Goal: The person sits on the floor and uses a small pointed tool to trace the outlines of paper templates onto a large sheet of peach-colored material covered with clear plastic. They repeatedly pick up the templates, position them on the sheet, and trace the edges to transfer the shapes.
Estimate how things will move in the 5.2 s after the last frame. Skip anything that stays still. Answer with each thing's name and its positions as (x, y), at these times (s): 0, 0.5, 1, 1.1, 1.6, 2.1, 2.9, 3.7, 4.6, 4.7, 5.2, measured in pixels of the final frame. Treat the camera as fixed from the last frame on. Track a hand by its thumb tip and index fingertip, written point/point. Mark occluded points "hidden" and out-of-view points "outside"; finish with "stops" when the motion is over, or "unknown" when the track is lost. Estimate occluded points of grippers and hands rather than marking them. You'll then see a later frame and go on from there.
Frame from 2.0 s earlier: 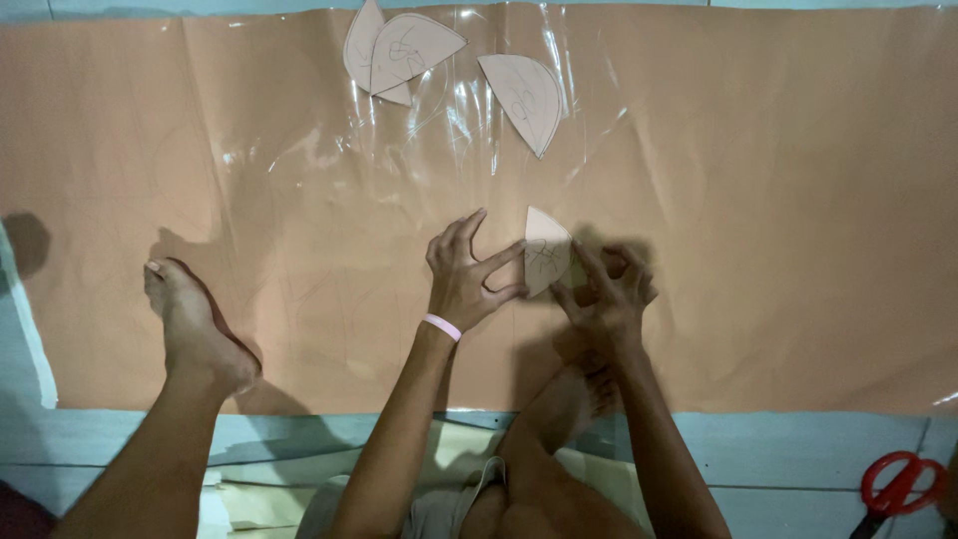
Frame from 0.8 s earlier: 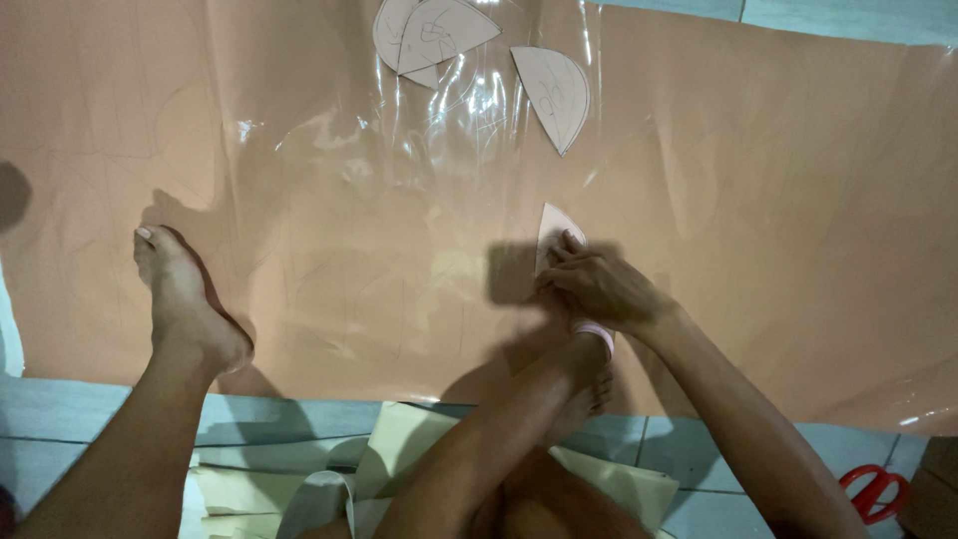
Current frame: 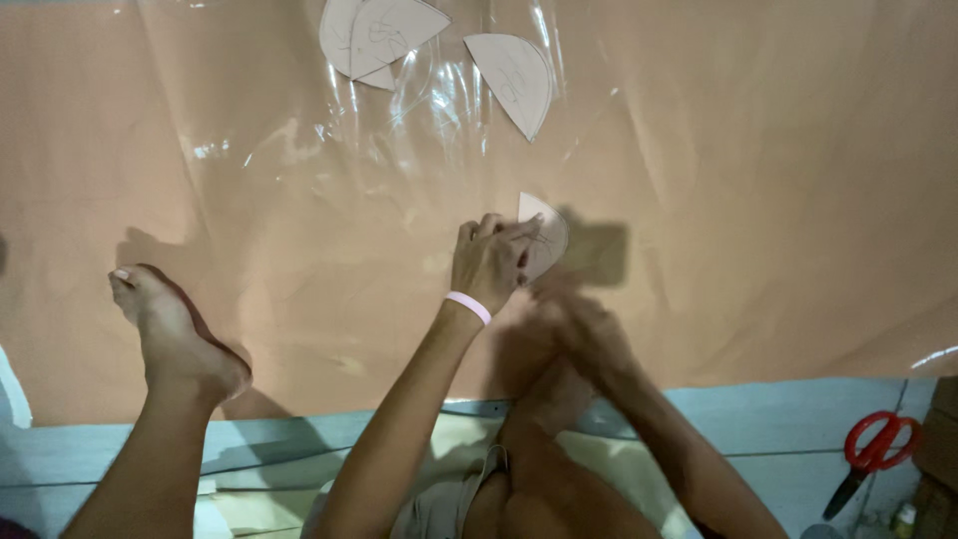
small half-moon paper template: (540, 235) (564, 232) (615, 222) (618, 219) (608, 235) (615, 232) (595, 221) (591, 218) (609, 228) (611, 231) (660, 228)
small pointed metal tool: hidden (615, 284) (681, 306) hidden hidden hidden hidden hidden (599, 292) (617, 291) (705, 289)
left hand: (521, 266)/(537, 224) (547, 279)/(572, 225) (594, 266)/(603, 200) (593, 258)/(594, 192) (587, 275)/(594, 220) (598, 275)/(601, 218) (143, 238)/(139, 251) (145, 245)/(139, 261) (589, 263)/(608, 236) (594, 269)/(613, 222) (643, 268)/(662, 200)
right hand: (555, 316)/(551, 291) (638, 301)/(627, 292) (708, 320)/(702, 308) (677, 312)/(712, 292) (617, 281)/(637, 252) (625, 274)/(643, 248) (606, 277)/(597, 262) (587, 265)/(586, 259) (596, 313)/(594, 281) (615, 324)/(616, 285) (736, 305)/(724, 297)

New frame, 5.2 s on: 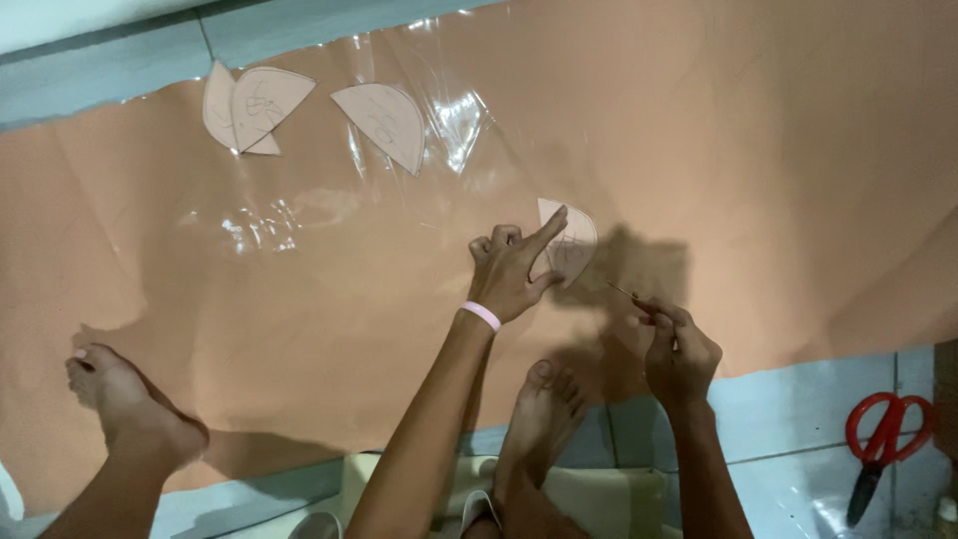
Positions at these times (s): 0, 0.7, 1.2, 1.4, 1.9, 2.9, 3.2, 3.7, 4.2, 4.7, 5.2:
small half-moon paper template: (569, 241) (566, 237) (551, 226) (549, 225) (543, 230) (614, 233) (620, 229) (620, 229) (615, 219) (599, 217) (596, 222)
small pointed metal tool: (629, 296) (627, 302) (628, 228) (599, 218) (530, 196) (643, 299) (654, 311) (652, 309) (724, 278) (660, 228) (598, 181)
left hand: (563, 285)/(562, 213) (563, 280)/(563, 214) (584, 263)/(578, 222) (582, 278)/(584, 240) (552, 268)/(561, 226) (605, 272)/(609, 219) (610, 261)/(607, 184) (610, 263)/(613, 191) (603, 254)/(618, 230) (642, 241)/(612, 229) (605, 258)/(624, 234)
right hand: (665, 308)/(651, 302) (661, 312)/(646, 304) (645, 249)/(641, 228) (565, 278)/(550, 266) (538, 215)/(532, 199) (672, 319)/(660, 309) (683, 329)/(671, 322) (681, 326)/(671, 316) (708, 301)/(715, 280) (602, 267)/(593, 258) (599, 210)/(602, 179)

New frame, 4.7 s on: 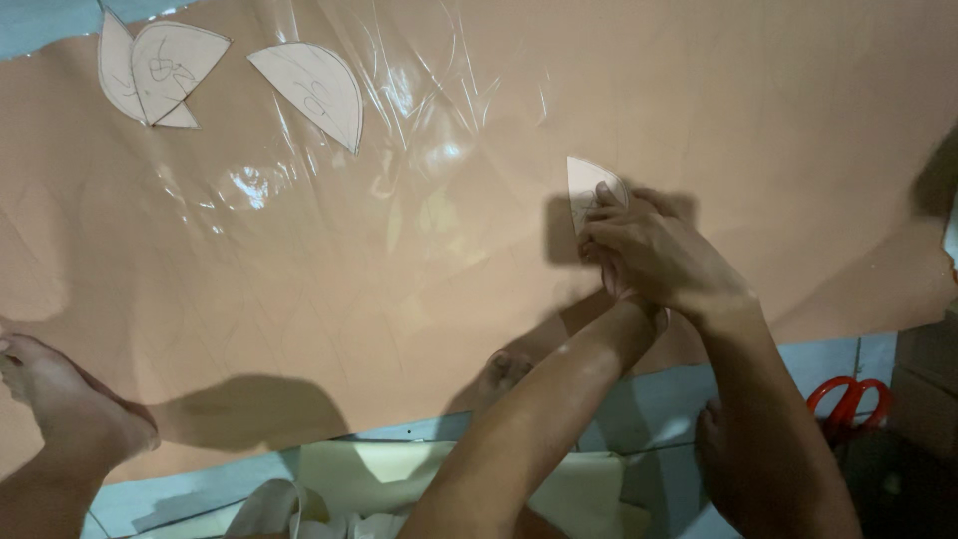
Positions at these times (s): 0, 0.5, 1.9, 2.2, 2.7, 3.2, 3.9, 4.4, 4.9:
small half-moon paper template: (593, 198) (590, 203) (677, 189) (678, 191) (681, 192) (681, 194) (645, 173) (653, 180) (666, 182)
small pointed metal tool: (656, 214) (591, 160) (704, 282) (711, 283) (712, 283) (724, 281) (692, 200) (666, 135) (686, 240)
left hand: (638, 225)/(607, 211) (598, 243)/(619, 216) (662, 229)/(667, 139) (661, 231)/(666, 149) (664, 229)/(668, 153) (663, 229)/(668, 152) (665, 222)/(672, 185) (653, 224)/(667, 184) (665, 233)/(684, 195)
right hand: (593, 255)/(583, 244) (592, 193)/(596, 158) (739, 303)/(723, 296) (748, 304)/(733, 298) (751, 303)/(739, 296) (766, 296)/(751, 291) (660, 227)/(655, 228) (667, 141)/(672, 134) (669, 270)/(671, 258)

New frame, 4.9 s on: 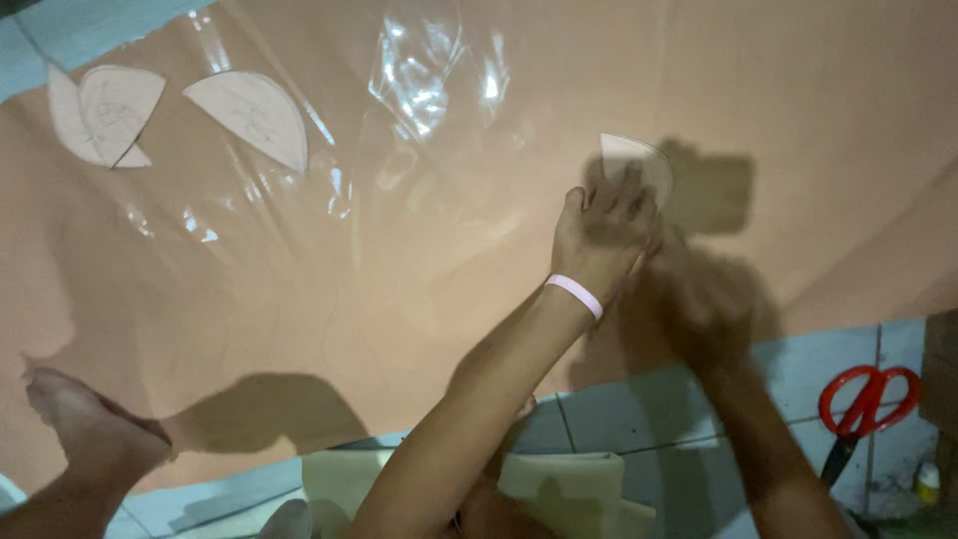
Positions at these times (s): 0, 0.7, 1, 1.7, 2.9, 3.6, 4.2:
small half-moon paper template: (638, 172) (661, 194) (661, 194) (659, 224) (632, 218) (616, 210) (630, 218)
small pointed metal tool: (644, 244) (686, 500) (714, 417) hidden hidden hidden (609, 175)
large glossy peach sheet: (347, 241) (266, 242) (264, 264) (246, 312) stops
left hand: (641, 226)/(659, 184) (530, 295)/(534, 252) (467, 338)/(464, 299) (562, 274)/(548, 255) (634, 263)/(645, 214) (625, 264)/(644, 231) (620, 262)/(651, 207)
right hand: (646, 267)/(647, 255) outside/(718, 529) (702, 451)/(734, 428) (661, 270)/(705, 208) (706, 234)/(746, 185) (619, 257)/(621, 261) (618, 182)/(619, 176)

